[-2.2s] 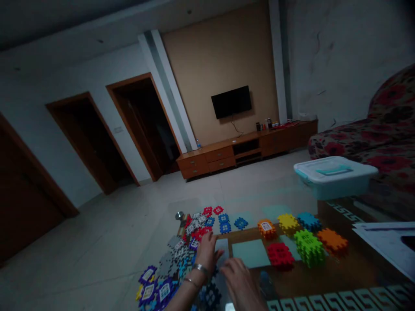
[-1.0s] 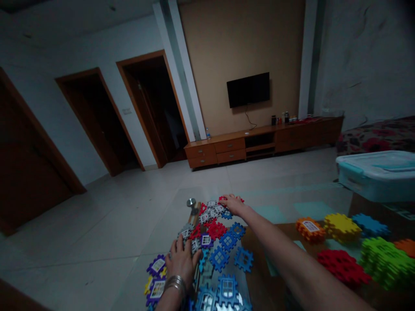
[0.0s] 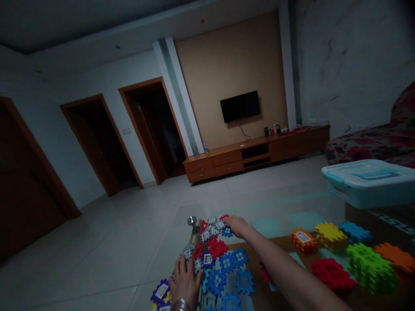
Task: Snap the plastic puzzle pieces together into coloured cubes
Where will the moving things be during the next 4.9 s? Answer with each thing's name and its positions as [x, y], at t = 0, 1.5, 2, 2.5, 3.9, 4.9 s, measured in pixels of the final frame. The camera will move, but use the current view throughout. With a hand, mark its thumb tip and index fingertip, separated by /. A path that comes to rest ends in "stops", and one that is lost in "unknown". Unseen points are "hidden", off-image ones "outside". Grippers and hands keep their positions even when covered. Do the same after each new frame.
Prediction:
left hand: [197, 270]/[191, 259] [262, 268]/[260, 243] [238, 250]/[234, 234] [276, 268]/[261, 247] outside outside

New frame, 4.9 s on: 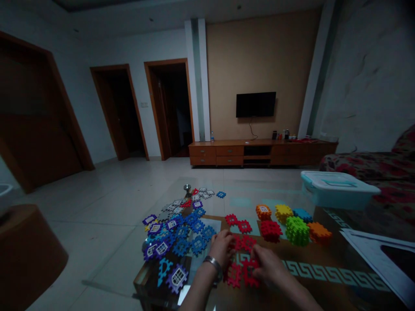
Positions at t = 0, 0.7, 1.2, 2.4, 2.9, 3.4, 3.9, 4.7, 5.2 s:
red puzzle piece: [244, 226] [244, 226] [244, 226] [244, 226] [244, 226] [244, 226] [242, 233] [237, 247] hidden
red puzzle piece: [236, 242] [228, 254] [233, 259] [226, 244] [226, 245] [226, 247] hidden hidden hidden
left hand: [233, 254]/[236, 243] [215, 238]/[221, 231] [230, 262]/[234, 248] [223, 254]/[227, 240] [221, 254]/[225, 242] [225, 259]/[227, 237] [236, 296]/[239, 260] [235, 299]/[228, 240] [241, 299]/[234, 246]
right hand: [261, 275]/[252, 261] [242, 268]/[238, 262] [250, 252]/[246, 242] [238, 283]/[230, 265] [243, 280]/[231, 263] [248, 249]/[239, 238] [243, 241]/[242, 238] [243, 258]/[231, 229] [240, 243]/[230, 224]

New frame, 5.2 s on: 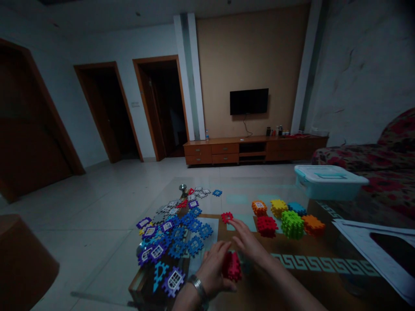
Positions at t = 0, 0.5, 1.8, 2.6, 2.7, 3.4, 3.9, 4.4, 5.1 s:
stack of red puzzle pieces: [232, 267] [231, 266] [232, 267] [228, 268] [228, 268] [264, 217] stops
red puzzle piece: [227, 218] [230, 227] [243, 253] hidden hidden hidden hidden hidden hidden
left hand: [239, 297]/[231, 244] [223, 293]/[225, 246] [227, 293]/[230, 251] [204, 263]/[212, 238] [204, 261]/[212, 237] [209, 261]/[218, 239] [211, 261]/[221, 241] stops
right hand: [237, 241]/[227, 223] [236, 236]/[230, 233] [248, 260]/[239, 239] [234, 288]/[220, 251] [233, 285]/[220, 254] [272, 225]/[256, 204] [275, 232]/[256, 209] unknown

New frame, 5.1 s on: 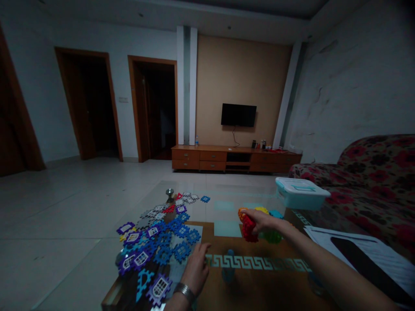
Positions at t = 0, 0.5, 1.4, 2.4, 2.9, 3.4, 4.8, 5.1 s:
stack of blue puzzle pieces: hidden hidden hidden [194, 252] [202, 258] stops
blue puzzle piece: [193, 236] [193, 236] [193, 236] [209, 243] [218, 251] [203, 255] hidden hidden
left hand: [201, 269]/[211, 248] [202, 270]/[212, 248] [205, 263]/[214, 247] [193, 264]/[202, 254] [178, 262]/[182, 250] [181, 262]/[181, 247] [179, 245]/[177, 237] [176, 259]/[180, 248]
right hand: [255, 235]/[240, 215] [256, 237]/[242, 219] [240, 243]/[239, 249] [213, 259]/[206, 259] [222, 259]/[217, 242] [201, 275]/[200, 254] [208, 241]/[202, 237] [181, 243]/[181, 231]

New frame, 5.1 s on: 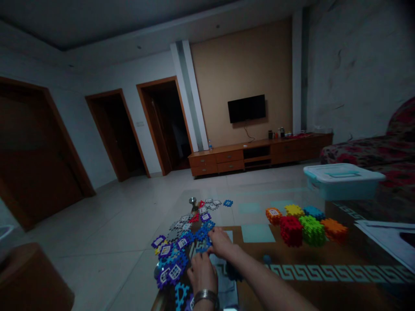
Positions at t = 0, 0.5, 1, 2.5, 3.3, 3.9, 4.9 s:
blue puzzle piece: [209, 235] [235, 234] [234, 263] hidden hidden hidden hidden
blue puzzle piece: hidden hidden hidden [208, 225] [208, 225] [244, 238] [233, 259]
left hand: [208, 269]/[210, 257] [207, 262]/[207, 252] [209, 259]/[208, 249] [222, 265]/[218, 246] [212, 244]/[206, 235] [209, 260]/[214, 252] [209, 259]/[205, 250]
right hand: [210, 252]/[209, 239] [234, 243]/[233, 232] [236, 284]/[230, 260] [247, 257]/[243, 244] [222, 243]/[213, 234] [247, 247]/[243, 241] [233, 266]/[235, 255]

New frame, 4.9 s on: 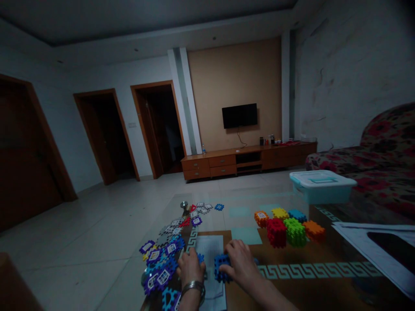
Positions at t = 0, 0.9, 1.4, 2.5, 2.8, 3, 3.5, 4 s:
blue window puzzle piece: [219, 206] [219, 206] [219, 208] [243, 257] [235, 251] [225, 260] [224, 256] hidden
left hand: [198, 264]/[195, 255] [227, 294]/[224, 247] [229, 282]/[223, 248] [191, 265]/[191, 255] [170, 270]/[175, 263] [172, 269]/[175, 265] [171, 256]/[162, 256] [179, 257]/[172, 254]
right hand: [222, 269]/[224, 258] [228, 233]/[224, 225] [219, 211]/[218, 209] [246, 263]/[241, 255] [235, 244]/[233, 243] [228, 249]/[225, 248] [223, 268]/[218, 249] [224, 280]/[216, 255]

